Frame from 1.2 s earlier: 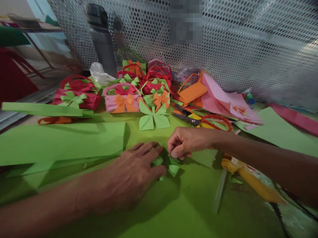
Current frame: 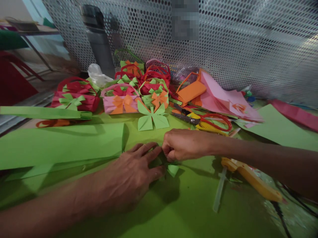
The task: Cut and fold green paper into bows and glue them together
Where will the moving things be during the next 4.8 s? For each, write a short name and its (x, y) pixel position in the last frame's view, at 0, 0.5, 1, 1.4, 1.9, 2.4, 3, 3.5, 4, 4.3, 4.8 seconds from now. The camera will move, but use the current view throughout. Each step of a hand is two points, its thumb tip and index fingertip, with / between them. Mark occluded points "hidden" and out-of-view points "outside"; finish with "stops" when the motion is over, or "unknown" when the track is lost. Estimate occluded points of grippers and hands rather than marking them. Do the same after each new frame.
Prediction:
right hand: (175, 157)/(174, 164) (174, 157)/(173, 162) (173, 157)/(172, 162) (173, 157)/(171, 162) (173, 155)/(174, 160) (166, 191)/(168, 163) (164, 197)/(166, 166) (162, 201)/(166, 168) (163, 202)/(165, 164) (169, 191)/(166, 166) (165, 192)/(166, 167)

